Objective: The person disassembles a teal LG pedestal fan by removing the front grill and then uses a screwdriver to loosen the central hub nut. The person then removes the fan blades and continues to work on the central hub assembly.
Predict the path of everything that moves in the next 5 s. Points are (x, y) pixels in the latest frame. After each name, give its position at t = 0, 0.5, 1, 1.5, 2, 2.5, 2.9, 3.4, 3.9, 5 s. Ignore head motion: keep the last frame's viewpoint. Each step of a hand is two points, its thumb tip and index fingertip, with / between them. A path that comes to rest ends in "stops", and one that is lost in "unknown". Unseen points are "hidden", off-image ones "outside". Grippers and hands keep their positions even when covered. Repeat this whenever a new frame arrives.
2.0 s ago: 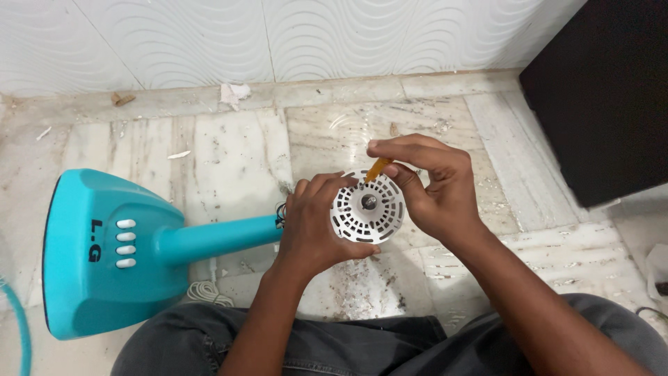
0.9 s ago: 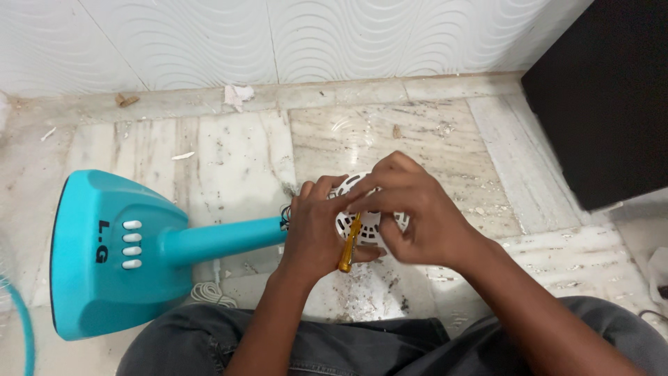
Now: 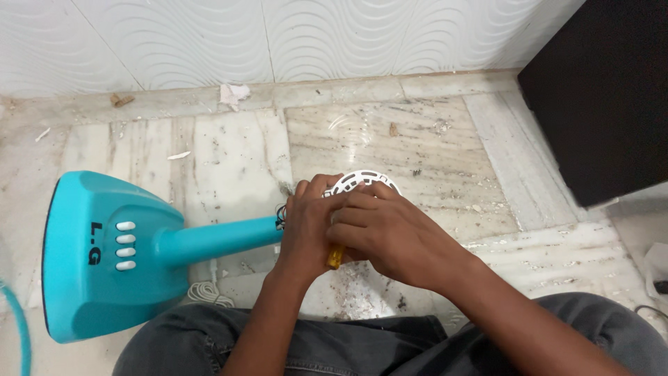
yellow screwdriver: (337, 252) (392, 153) (385, 157) (378, 161) (375, 170) (373, 161) (370, 171) (371, 161) (344, 219) (417, 275)
left hand: (363, 236)/(365, 195) (373, 252)/(357, 185) (374, 252)/(356, 184) (373, 253)/(356, 184) (378, 260)/(352, 165) (372, 249)/(356, 178) (372, 248)/(358, 177) (373, 247)/(353, 168) (377, 251)/(349, 167) (373, 249)/(352, 175)
right hand: (339, 256)/(331, 242) (384, 163)/(397, 115) (376, 166)/(385, 123) (376, 168)/(374, 134) (372, 161)/(372, 141) (381, 154)/(372, 133) (373, 162)/(374, 141) (365, 168)/(359, 143) (386, 177)/(356, 173) (434, 282)/(422, 252)

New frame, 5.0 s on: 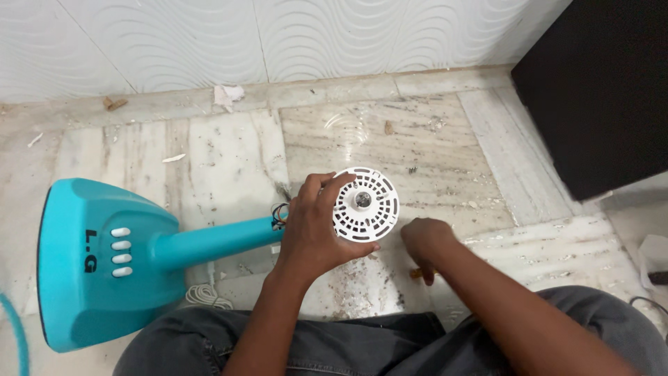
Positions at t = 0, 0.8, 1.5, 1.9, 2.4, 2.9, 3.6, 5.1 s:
yellow screwdriver: (417, 274) (416, 134) (392, 167) (393, 166) (390, 171) stops
left hand: (374, 249)/(352, 176) (383, 260)/(362, 185) (383, 261)/(366, 188) (382, 261)/(368, 187) (384, 261)/(369, 183) (365, 179)/(372, 163) (374, 186)/(377, 182) (385, 183)/(377, 176)
right hand: (434, 280)/(422, 250) (421, 135)/(428, 126) (386, 165)/(393, 152) (385, 166)/(393, 152) (381, 174)/(387, 160) (375, 176)/(377, 162) (382, 181)/(370, 170) (376, 186)/(366, 160)

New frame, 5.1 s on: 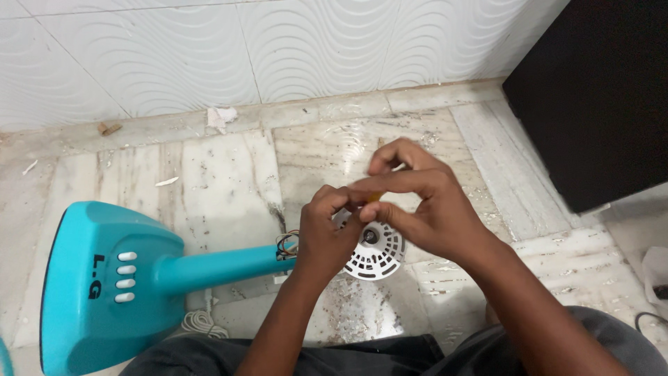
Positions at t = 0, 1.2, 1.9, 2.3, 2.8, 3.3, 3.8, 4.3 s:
yellow screwdriver: (375, 195) (373, 191) (372, 194) (376, 194) (371, 195) (371, 194) (383, 183) (383, 179)
left hand: (375, 206)/(368, 199) (367, 205)/(368, 194) (372, 211)/(363, 195) (371, 212)/(366, 192) (362, 207)/(368, 186) (365, 215)/(363, 203) (354, 209)/(365, 196) (355, 207)/(364, 196)
right hand: (363, 212)/(352, 187) (365, 205)/(354, 179) (380, 193)/(364, 168) (376, 193)/(364, 173) (375, 195)/(365, 170) (376, 199)/(358, 164) (382, 178)/(371, 165) (387, 168)/(377, 158)

